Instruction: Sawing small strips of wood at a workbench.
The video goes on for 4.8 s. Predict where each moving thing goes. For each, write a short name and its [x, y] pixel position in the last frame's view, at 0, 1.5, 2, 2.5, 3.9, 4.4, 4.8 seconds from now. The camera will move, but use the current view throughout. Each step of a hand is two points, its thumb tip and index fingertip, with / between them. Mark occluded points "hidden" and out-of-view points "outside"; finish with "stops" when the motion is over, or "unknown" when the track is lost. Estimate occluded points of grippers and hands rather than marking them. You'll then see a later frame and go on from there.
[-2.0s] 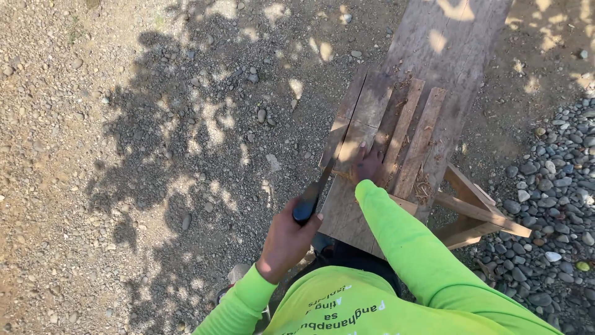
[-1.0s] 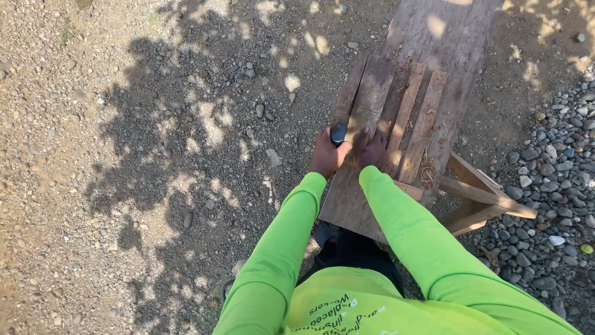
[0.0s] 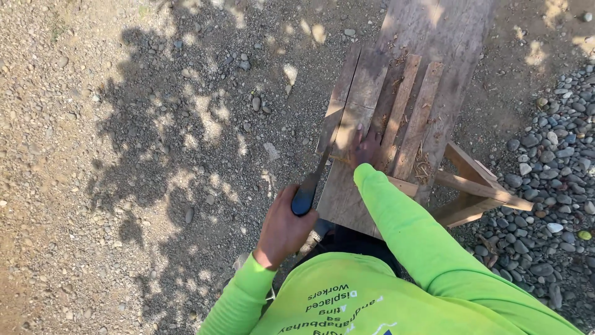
hand saw with dark blue handle: [311, 186] [309, 178] [334, 117] [308, 198] [295, 214] [337, 116] [328, 146]
left hand: [314, 206]/[302, 185] [317, 197]/[301, 185] [344, 121]/[334, 119] [311, 221]/[301, 205] [296, 247]/[286, 245] [345, 125]/[338, 125] [335, 157]/[327, 155]
right hand: [360, 124]/[367, 125] [359, 122]/[368, 124] [359, 121]/[369, 123] [359, 120]/[368, 126] [358, 120]/[367, 128] [356, 120]/[368, 126] [359, 120]/[376, 117]

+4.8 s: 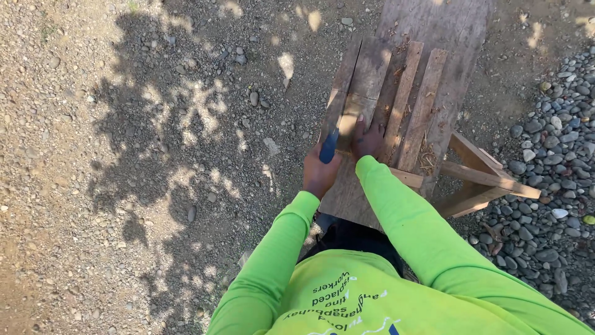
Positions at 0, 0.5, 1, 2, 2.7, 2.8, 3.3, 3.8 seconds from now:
hand saw with dark blue handle: [330, 144] [308, 201] [333, 142] [304, 227] [331, 148] [330, 164] [304, 226] [340, 107]
left hand: [338, 155]/[330, 153] [314, 226]/[304, 225] [341, 150]/[331, 150] [312, 246]/[303, 247] [338, 166]/[329, 164] [337, 175]/[326, 172] [313, 249]/[302, 251] [349, 118]/[340, 119]
right hand: [361, 116]/[377, 111] [359, 116]/[371, 120] [361, 117]/[371, 123] [366, 108]/[375, 116] [368, 110]/[378, 112] [368, 110]/[377, 114] [367, 109]/[374, 118] [363, 107]/[377, 111]

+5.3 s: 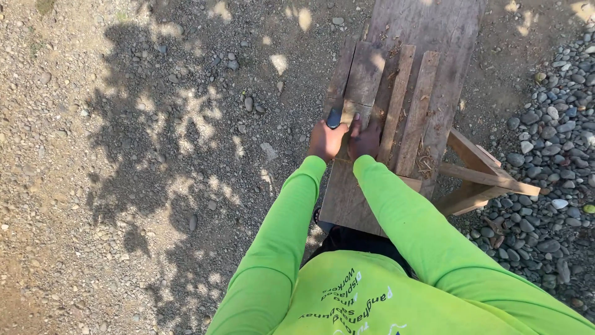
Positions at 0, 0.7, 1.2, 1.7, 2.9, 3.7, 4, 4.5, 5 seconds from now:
hand saw with dark blue handle: [335, 116] [303, 233] [326, 141] [333, 121] [332, 110] [334, 114] [334, 120] [333, 105] [311, 187]
left hand: [345, 127]/[339, 132] [312, 260]/[304, 262] [340, 153]/[332, 160] [345, 130]/[338, 137] [347, 120]/[342, 128] [344, 120]/[332, 121] [346, 119]/[333, 121] [345, 107]/[331, 112] [320, 207]/[304, 202]

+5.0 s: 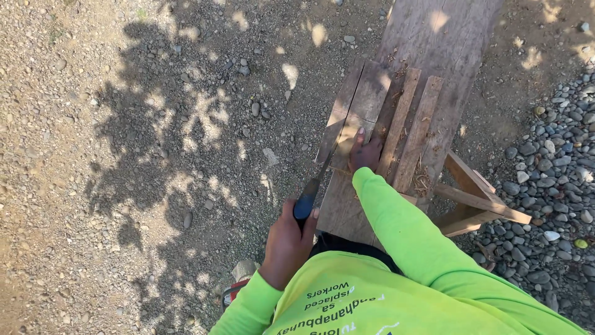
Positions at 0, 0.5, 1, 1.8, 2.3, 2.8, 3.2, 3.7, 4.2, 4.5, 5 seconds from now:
hand saw with dark blue handle: [311, 191] [337, 125] [330, 151] [336, 128] [339, 121] [316, 183] [335, 129] [343, 122] [316, 179] [336, 136] [344, 112]
left hand: [317, 210]/[302, 204] [347, 129]/[329, 131] [339, 155]/[326, 153] [344, 136]/[327, 136] [348, 125]/[333, 125] [321, 198]/[308, 197] [343, 136]/[328, 134] [350, 126]/[334, 123] [324, 196]/[303, 194] [345, 145]/[327, 144] [353, 116]/[339, 116]
right hand: [361, 131]/[372, 140] [360, 129]/[370, 140] [361, 129]/[371, 139] [360, 131]/[370, 142] [360, 130]/[370, 140] [361, 130]/[372, 139] [362, 130]/[378, 129] [362, 129]/[372, 139] stops

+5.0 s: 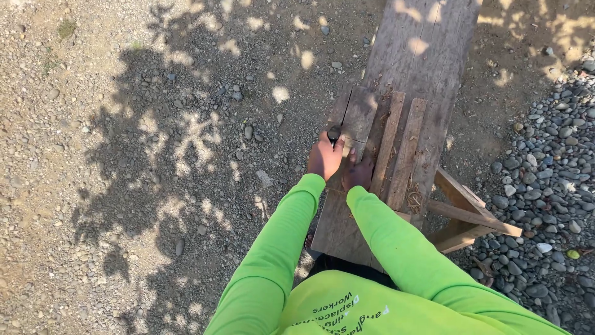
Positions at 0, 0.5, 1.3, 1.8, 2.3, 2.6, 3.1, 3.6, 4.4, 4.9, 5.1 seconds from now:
hand saw with dark blue handle: [334, 134] [305, 213] [337, 134] [328, 155] [305, 211] [322, 175] [326, 167] [301, 229] [325, 169] [326, 164] [319, 184]
left hand: [342, 138]/[329, 138] [312, 230]/[298, 228] [344, 137]/[330, 138] [338, 161]/[324, 156] [314, 230]/[296, 230] [333, 177]/[318, 174] [336, 172]/[322, 169] [310, 250]/[296, 244] [334, 177]/[321, 175] [333, 173]/[320, 171] [327, 194]/[316, 192]

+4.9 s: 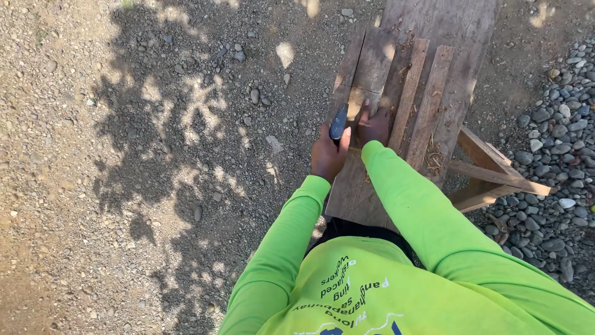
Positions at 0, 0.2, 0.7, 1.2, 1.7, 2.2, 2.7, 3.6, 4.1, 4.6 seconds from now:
hand saw with dark blue handle: [339, 122] [333, 144] [318, 195] [344, 105] [323, 169] [334, 123] [339, 112] [337, 103] [340, 99] [335, 103]
left hand: [348, 131]/[333, 130] [342, 154]/[329, 152] [324, 222]/[308, 214] [354, 106]/[341, 106] [330, 188]/[318, 185] [345, 130]/[330, 134] [351, 115]/[338, 114] [348, 106]/[335, 108] [351, 101]/[337, 102] [346, 105]/[332, 104]

